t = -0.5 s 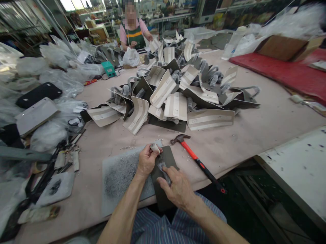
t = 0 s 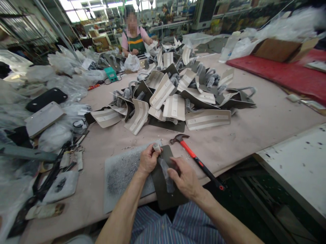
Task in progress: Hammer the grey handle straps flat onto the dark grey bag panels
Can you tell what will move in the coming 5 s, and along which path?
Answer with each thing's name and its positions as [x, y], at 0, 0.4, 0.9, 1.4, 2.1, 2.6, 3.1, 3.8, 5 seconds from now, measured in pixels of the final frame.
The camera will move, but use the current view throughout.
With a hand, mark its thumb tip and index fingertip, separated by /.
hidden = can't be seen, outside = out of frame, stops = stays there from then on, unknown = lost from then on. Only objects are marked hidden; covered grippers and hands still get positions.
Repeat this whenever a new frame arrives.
red and black claw hammer: [197, 160] [196, 164] [192, 145] [195, 149] [199, 156] stops
small metal punch: [156, 148] [158, 152] [158, 153] [159, 151] [139, 150] [139, 152] [140, 152] [119, 157] [147, 146]
dark grey bag panel with handle: [138, 117] [138, 117] [138, 117] [138, 117] [138, 117] [138, 117] [134, 117] [153, 167] [161, 172]
left hand: [160, 151]/[161, 149] [161, 154]/[163, 151] [160, 154]/[163, 153] [161, 155]/[163, 152] [146, 149]/[143, 148] [143, 152]/[144, 151] [144, 151]/[143, 150] [125, 154]/[124, 154] [152, 148]/[151, 146]
right hand: [170, 168]/[171, 159] [191, 163]/[193, 164] [189, 154]/[196, 160] [194, 155]/[197, 161] [172, 158]/[169, 155] unknown

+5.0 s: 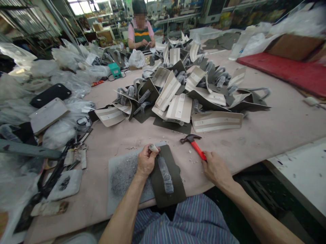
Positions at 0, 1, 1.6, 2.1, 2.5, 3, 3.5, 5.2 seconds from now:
red and black claw hammer: [205, 160] hidden [207, 167] [207, 167] [207, 167] [202, 159] [206, 173] [205, 165]
small metal punch: [153, 148] [158, 151] [157, 151] [137, 143] [156, 147] [157, 149] [161, 152] [139, 155]
dark grey bag panel with handle: [167, 176] [167, 178] [168, 179] [167, 173] [169, 182] [171, 181] [173, 182] [174, 180]
left hand: [157, 150]/[156, 148] [160, 155]/[161, 151] [162, 154]/[160, 149] [146, 145]/[142, 143] [162, 148]/[158, 145] [162, 151]/[161, 148] [165, 155]/[164, 151] [148, 154]/[146, 153]

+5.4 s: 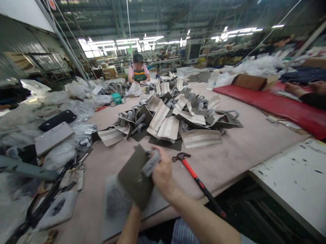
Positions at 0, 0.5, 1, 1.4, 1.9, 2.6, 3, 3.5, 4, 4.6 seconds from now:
red and black claw hammer: [197, 180] [197, 180] [197, 180] [197, 180] [197, 180] [196, 184] [181, 167] [184, 167] [175, 171] [190, 169]
small metal punch: [137, 170] [140, 170] [139, 170] [134, 172] [149, 162] [154, 163] [156, 165] [156, 164] stops
dark grey bag panel with handle: [169, 129] [169, 129] [170, 162] [172, 200] [163, 193] stops
left hand: [143, 173]/[146, 174] [145, 170]/[143, 169] [145, 170]/[142, 169] [139, 170]/[136, 169] [154, 163]/[152, 161] [157, 166]/[157, 163] [157, 168]/[159, 166] [157, 168]/[159, 165] [158, 166]/[156, 162] [157, 168]/[156, 164]
right hand: [154, 160]/[150, 153] [170, 136]/[173, 138] unknown

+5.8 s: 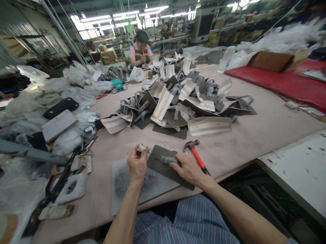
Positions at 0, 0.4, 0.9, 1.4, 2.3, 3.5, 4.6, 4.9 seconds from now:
red and black claw hammer: [201, 165] [201, 165] [201, 165] [203, 165] [191, 157] [200, 161] [202, 166] [202, 166]
small metal punch: [141, 148] [153, 149] [158, 150] [158, 151] [162, 151] [162, 154] [148, 159] [147, 157]
dark grey bag panel with handle: [171, 166] [170, 178] [172, 177] [173, 178] [173, 179] [173, 179] [84, 198] hidden
left hand: [147, 148]/[144, 145] [159, 149]/[156, 146] [163, 151]/[160, 148] [164, 152]/[162, 149] [164, 154]/[166, 153] [164, 155]/[166, 154] [153, 159]/[153, 157] [153, 158]/[152, 156]
right hand: [171, 163]/[176, 165] [170, 169]/[174, 176] [167, 170]/[171, 175] [195, 165]/[199, 166] [185, 157]/[194, 165] [197, 160]/[199, 164] [116, 181]/[109, 169] [151, 146]/[150, 138]

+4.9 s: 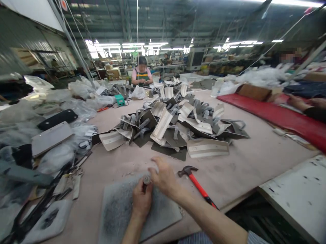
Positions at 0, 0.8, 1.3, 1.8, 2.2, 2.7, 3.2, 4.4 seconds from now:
red and black claw hammer: [203, 192] [203, 192] [203, 192] [203, 192] [208, 197] [198, 180] [213, 152] [204, 192]
small metal punch: [146, 181] [144, 180] [150, 168] [154, 170] [156, 171] [159, 173] [159, 174] [145, 160]
dark grey bag panel with handle: [175, 138] [170, 151] [168, 201] [171, 205] [170, 205] [169, 207] [168, 208] [173, 192]
left hand: [152, 183]/[152, 180] [149, 180]/[148, 178] [156, 170]/[151, 165] [159, 172]/[157, 168] [161, 173]/[158, 169] [161, 178]/[163, 174] [161, 178]/[163, 175] [153, 164]/[147, 159]
right hand: [152, 169]/[150, 160] [175, 164]/[168, 160] [184, 239]/[169, 228] [190, 219]/[183, 209] [203, 194]/[205, 191] [196, 177]/[195, 186] [202, 163]/[197, 165] [167, 195]/[167, 187]

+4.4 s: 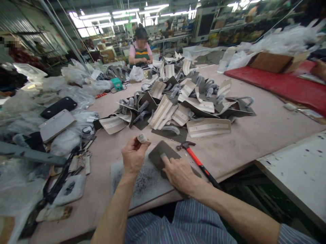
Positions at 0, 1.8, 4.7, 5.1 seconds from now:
red and black claw hammer: [199, 165] [281, 103] [194, 164] [194, 164]
small metal punch: [142, 140] [162, 152] hidden [150, 183]
dark grey bag panel with handle: [171, 166] [172, 179] hidden hidden
left hand: [150, 142]/[145, 138] [163, 156]/[165, 155] [146, 185]/[152, 175] [140, 185]/[148, 176]
right hand: [165, 168]/[165, 162] [229, 133]/[218, 133] [127, 178]/[124, 175] [179, 134]/[181, 131]

